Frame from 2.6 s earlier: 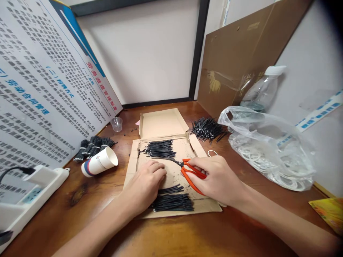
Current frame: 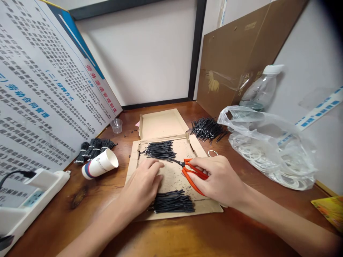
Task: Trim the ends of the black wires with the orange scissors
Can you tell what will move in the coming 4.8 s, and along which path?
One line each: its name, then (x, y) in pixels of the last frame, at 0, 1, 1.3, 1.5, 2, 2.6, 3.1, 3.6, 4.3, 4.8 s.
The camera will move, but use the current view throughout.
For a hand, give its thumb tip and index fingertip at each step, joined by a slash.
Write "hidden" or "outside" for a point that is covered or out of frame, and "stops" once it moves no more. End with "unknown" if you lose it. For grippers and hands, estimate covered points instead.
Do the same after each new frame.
orange-handled scissors: (189, 169) (189, 169) (189, 171) (189, 172) (188, 176) stops
short black wire: hidden (168, 182) (162, 169) stops
left hand: (160, 174)/(167, 169) (164, 181)/(165, 187) (163, 170)/(167, 172) (162, 168)/(168, 172) (163, 169)/(165, 180) (161, 169)/(164, 173) (162, 169)/(167, 175) (162, 168)/(167, 172) (162, 167)/(168, 172) (162, 169)/(170, 173)
right hand: (188, 168)/(188, 171) (188, 168)/(187, 170) (189, 172)/(191, 176) (189, 173)/(191, 176) (190, 178)/(189, 180) (189, 175)/(191, 181) (190, 177)/(190, 181) (191, 177)/(194, 183) stops

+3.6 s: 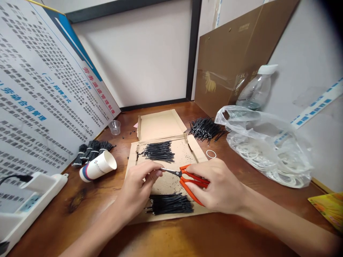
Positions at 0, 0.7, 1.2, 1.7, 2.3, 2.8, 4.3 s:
orange-handled scissors: (187, 178) (187, 178) (187, 178) (188, 178) (187, 178) (187, 178) (188, 168)
right hand: (188, 179)/(191, 184) (190, 176)/(193, 184) (189, 179)/(193, 185) (188, 177)/(188, 180) (188, 178)/(186, 179) (188, 178)/(188, 180) (188, 167)/(186, 167)

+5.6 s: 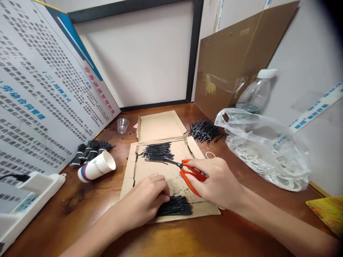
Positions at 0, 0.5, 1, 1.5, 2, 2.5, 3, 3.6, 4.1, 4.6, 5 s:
orange-handled scissors: (187, 171) (187, 176) (185, 179) (186, 175) (186, 172) (187, 172) (187, 174) (186, 178) (186, 179) (187, 174) (186, 174)
short black wire: (167, 198) (159, 170) (158, 171) (157, 173) (162, 176) hidden hidden hidden hidden hidden hidden
short black wire: hidden hidden hidden hidden hidden hidden (170, 195) (159, 171) (158, 171) (162, 180) (166, 169)
left hand: (165, 194)/(168, 201) (159, 172)/(164, 173) (160, 172)/(164, 174) (159, 173)/(163, 177) (159, 179)/(163, 182) (165, 184)/(168, 185) (165, 189)/(168, 198) (159, 171)/(164, 175) (161, 171)/(166, 176) (158, 175)/(163, 178) (154, 184)/(170, 178)
right hand: (187, 169)/(184, 169) (188, 177)/(186, 178) (187, 179)/(191, 185) (187, 175)/(187, 178) (186, 172)/(189, 177) (187, 171)/(185, 173) (185, 174)/(186, 177) (185, 179)/(185, 182) (185, 178)/(188, 183) (186, 174)/(187, 177) (186, 173)/(187, 176)

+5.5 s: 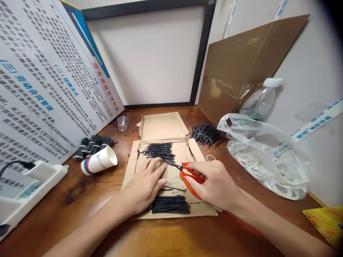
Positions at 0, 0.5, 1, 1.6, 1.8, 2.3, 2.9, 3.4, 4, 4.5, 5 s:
short black wire: (173, 188) (173, 188) (170, 191) (172, 188) (171, 187) (165, 167) (164, 163) (164, 166) stops
left hand: (165, 179)/(169, 167) (165, 180)/(168, 178) (158, 185)/(161, 191) (161, 184)/(165, 190) (161, 181)/(163, 187) (157, 166)/(164, 171) (162, 167)/(162, 175) (163, 167)/(164, 173) (162, 167)/(162, 173) (164, 170)/(163, 173) (165, 169)/(162, 172)
right hand: (186, 173)/(186, 174) (186, 172)/(186, 173) (187, 173)/(184, 173) (187, 172)/(184, 173) (187, 172)/(185, 173) (186, 171)/(186, 172) (187, 172)/(186, 173) (187, 172)/(185, 172) (189, 178)/(184, 176) (189, 180)/(184, 178) (190, 181)/(189, 185)

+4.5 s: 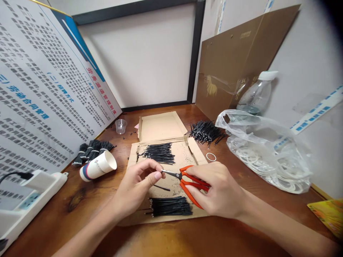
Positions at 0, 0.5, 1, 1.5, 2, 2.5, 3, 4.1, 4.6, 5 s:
right hand: (189, 181)/(183, 180) (189, 182)/(189, 186) (189, 183)/(191, 190) (189, 183)/(197, 194) (190, 182)/(192, 189) (189, 184)/(188, 185) (190, 183)/(196, 192) (190, 184)/(199, 193) (190, 183)/(190, 188) (190, 183)/(194, 190)

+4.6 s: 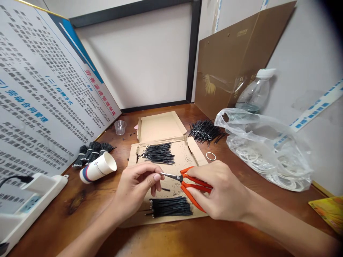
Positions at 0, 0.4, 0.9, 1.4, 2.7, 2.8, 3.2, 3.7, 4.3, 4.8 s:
orange-handled scissors: (188, 182) (188, 182) (188, 181) (188, 182) (188, 172) (187, 172) (188, 172) (187, 172) (188, 173) (187, 178)
short black wire: (157, 173) (157, 173) (158, 172) (157, 173) (157, 176) (157, 176) (159, 167) (161, 164) stops
short black wire: (163, 189) (163, 189) (163, 189) (163, 189) (163, 189) (163, 189) (163, 189) (163, 180) (158, 172) (157, 173)
left hand: (161, 174)/(163, 178) (161, 174)/(164, 178) (161, 174)/(165, 178) (161, 173)/(164, 179) (154, 171)/(159, 176) (155, 172)/(158, 176) (158, 174)/(165, 173) (158, 178)/(164, 177) (156, 171)/(159, 175) (159, 174)/(162, 180)
right hand: (190, 183)/(190, 188) (189, 183)/(193, 190) (191, 182)/(193, 189) (189, 184)/(187, 185) (188, 172)/(185, 172) (188, 172)/(185, 172) (188, 172)/(184, 171) (188, 172)/(185, 171) (187, 173)/(185, 173) (188, 178)/(187, 180)

